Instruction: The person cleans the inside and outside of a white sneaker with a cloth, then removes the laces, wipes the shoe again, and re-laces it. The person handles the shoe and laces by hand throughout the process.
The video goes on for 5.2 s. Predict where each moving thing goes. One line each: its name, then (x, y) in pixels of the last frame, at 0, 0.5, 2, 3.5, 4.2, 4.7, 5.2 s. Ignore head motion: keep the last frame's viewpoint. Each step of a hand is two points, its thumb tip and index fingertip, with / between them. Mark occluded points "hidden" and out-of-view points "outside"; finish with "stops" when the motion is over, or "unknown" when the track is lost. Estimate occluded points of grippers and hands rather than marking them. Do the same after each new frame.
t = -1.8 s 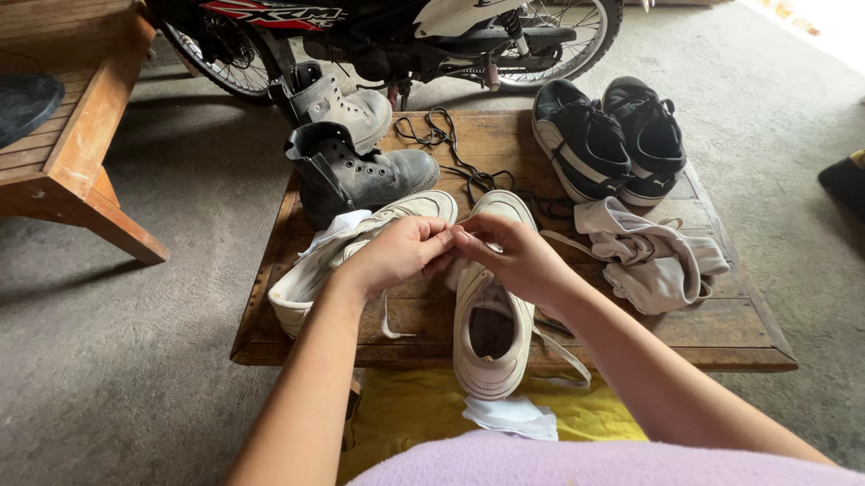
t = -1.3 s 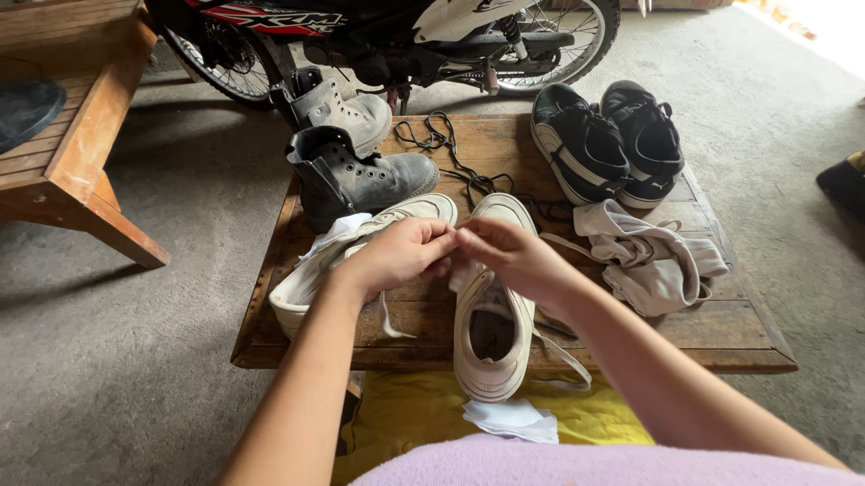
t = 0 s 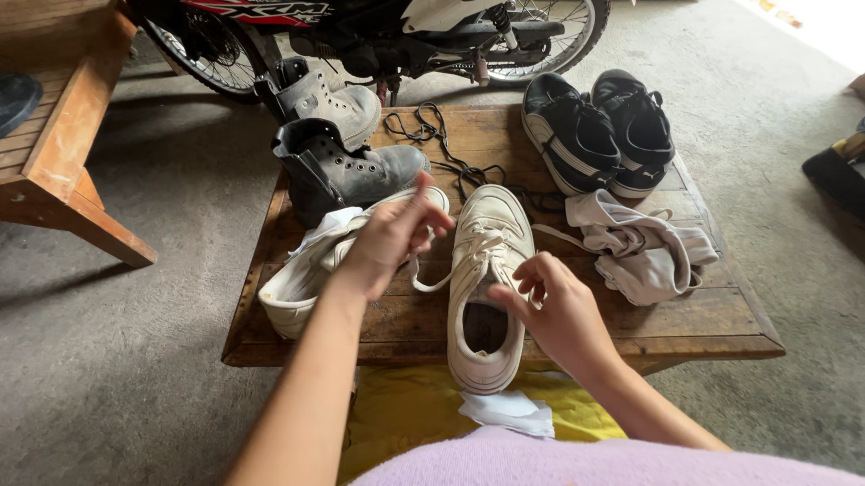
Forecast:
white sneaker: (488, 286) (492, 285) (492, 286) (505, 294) (506, 293) (501, 284) (500, 282)
white shoelace: (457, 269) (503, 262) (513, 260) (528, 276) (521, 271) (540, 264) (514, 260)
left hand: (426, 182)/(448, 227) (493, 270)/(490, 264) (504, 269)/(497, 263) (514, 272)/(507, 271) (513, 272)/(501, 271) (507, 260)/(499, 259) (493, 261)/(495, 252)
right hand: (493, 295)/(523, 281) (514, 284)/(516, 286) (526, 263)/(517, 272) (546, 288)/(539, 289) (525, 280)/(521, 276) (585, 241)/(572, 250) (527, 277)/(525, 267)

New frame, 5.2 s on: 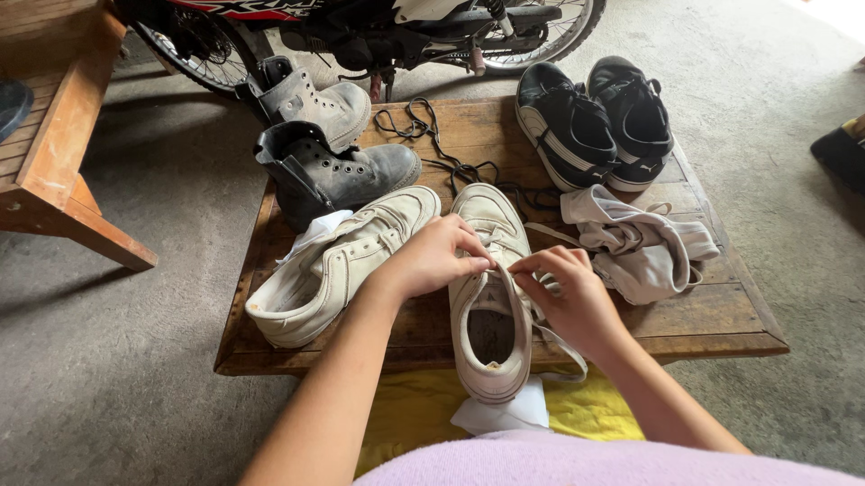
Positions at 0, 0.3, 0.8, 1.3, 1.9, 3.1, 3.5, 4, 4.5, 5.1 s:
white sneaker: (491, 290) (489, 289) (469, 280) (480, 287) (478, 289) (483, 291) stops
white shoelace: (506, 266) (490, 261) (489, 264) (511, 276) (520, 280) (506, 266) (505, 270) stops
left hand: (484, 267)/(486, 258) (462, 279)/(466, 261) (457, 251)/(462, 242) (475, 265)/(479, 247) (467, 282)/(471, 258) (482, 279)/(484, 266) (490, 275)/(488, 277) (490, 289)/(487, 277) (487, 305)/(483, 273) (478, 275)/(481, 259)
right hand: (518, 283)/(516, 273) (508, 283)/(510, 280) (517, 267)/(512, 273) (544, 280)/(544, 285) (559, 272)/(561, 269) (508, 275)/(510, 281) (508, 278)/(504, 286) (510, 278)/(507, 286) (509, 265)/(514, 270) (508, 267)/(502, 280)

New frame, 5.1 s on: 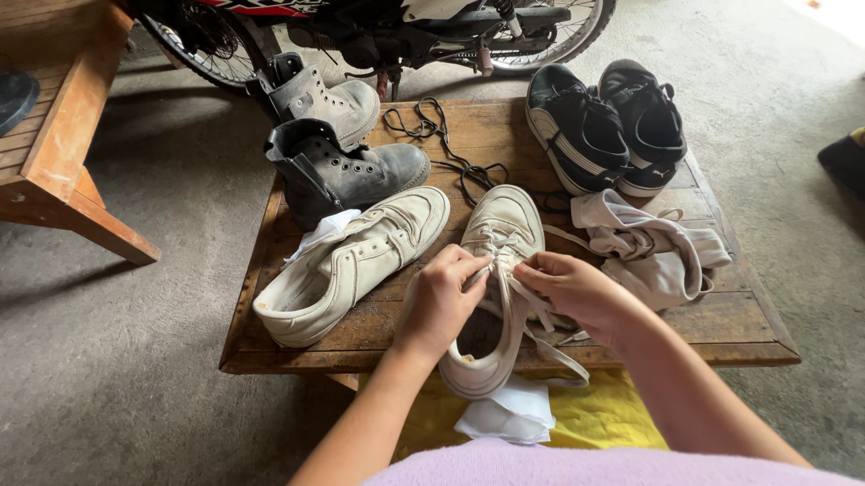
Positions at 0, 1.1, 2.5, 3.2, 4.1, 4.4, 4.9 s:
white shoelace: (508, 270) (544, 240) (500, 228) (500, 256) (477, 258) stops
left hand: (487, 274)/(491, 257) (476, 186)/(475, 193) (433, 210)/(438, 230) (496, 284)/(471, 270) (457, 265)/(464, 266) (457, 265)/(465, 266) (462, 262)/(471, 263)
right hand: (517, 266)/(510, 279) (565, 231)/(551, 250) (581, 210)/(575, 219) (531, 236)/(521, 211) (488, 267)/(497, 261) (489, 269)/(496, 260) (480, 267)/(491, 260)

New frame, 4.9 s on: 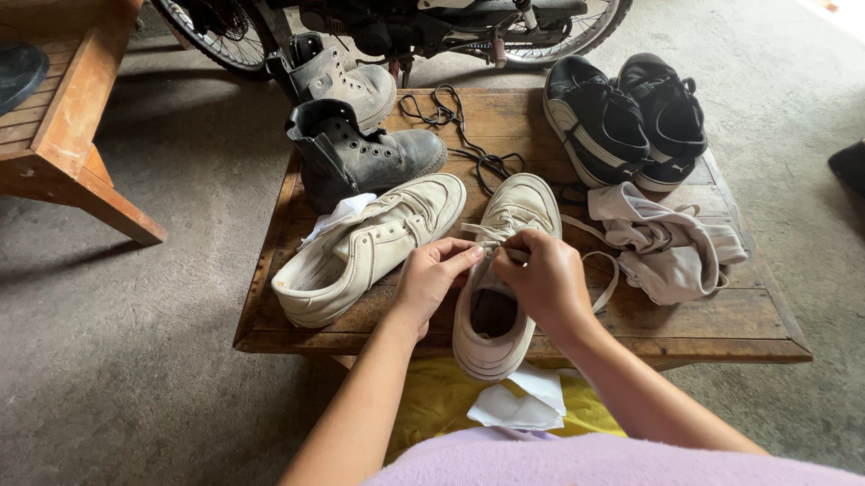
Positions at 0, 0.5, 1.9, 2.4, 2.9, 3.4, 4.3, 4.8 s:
white shoelace: (492, 243) (491, 239) (490, 237) (485, 244) (494, 251) (509, 248) stops
left hand: (478, 251)/(486, 252) (480, 247)/(484, 252) (459, 227)/(463, 234) (447, 232)/(425, 251) (449, 236)/(443, 243) (481, 255)/(483, 247) (487, 245)/(477, 255) (475, 242)/(472, 259)
right hand: (496, 256)/(506, 250) (494, 253)/(507, 250) (506, 268)/(515, 244) (503, 264)/(535, 243) (509, 278)/(541, 252) (530, 253)/(522, 247) (524, 265)/(533, 281) (547, 269)/(556, 273)

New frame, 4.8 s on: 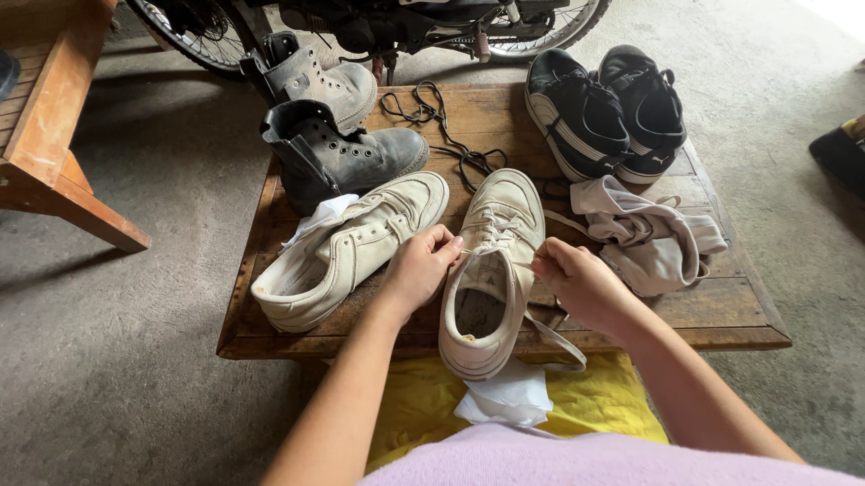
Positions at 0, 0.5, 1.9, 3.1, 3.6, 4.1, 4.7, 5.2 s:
white shoelace: (495, 243) (495, 243) (499, 220) (479, 243) (501, 241) (492, 242) (496, 251) (499, 244)
left hand: (460, 240)/(457, 257) (453, 250)/(452, 276) (496, 215)/(495, 244) (391, 220)/(370, 230) (487, 251)/(477, 243) (487, 246)/(479, 235) (458, 245)/(448, 249) (469, 198)/(489, 221)
right hand: (532, 266)/(541, 269) (530, 272)/(533, 301) (507, 222)/(510, 197) (633, 239)/(598, 242) (522, 239)/(517, 230) (492, 254)/(503, 252) (544, 252)/(548, 247) (546, 215)/(528, 227)

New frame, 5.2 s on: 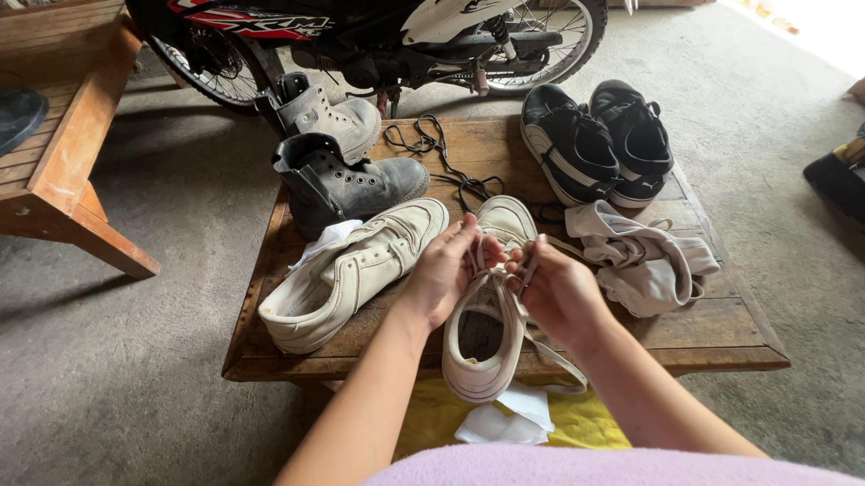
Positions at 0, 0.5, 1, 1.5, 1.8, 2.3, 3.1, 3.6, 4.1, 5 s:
left hand: (469, 221)/(489, 242) (487, 244)/(486, 232) (492, 246)/(484, 235) (492, 261)/(480, 260) (491, 244)/(485, 270) (485, 247)/(483, 258) (466, 266)/(466, 264) (450, 257)/(452, 264) (451, 265)/(455, 274) (450, 277)/(434, 277)
right hand: (543, 236)/(527, 248) (505, 261)/(493, 232) (501, 259)/(512, 245) (499, 261)/(510, 249) (497, 260)/(499, 248) (496, 269)/(508, 254) (518, 291)/(523, 290) (540, 296)/(540, 276) (550, 286)/(546, 282) (558, 308)/(544, 314)

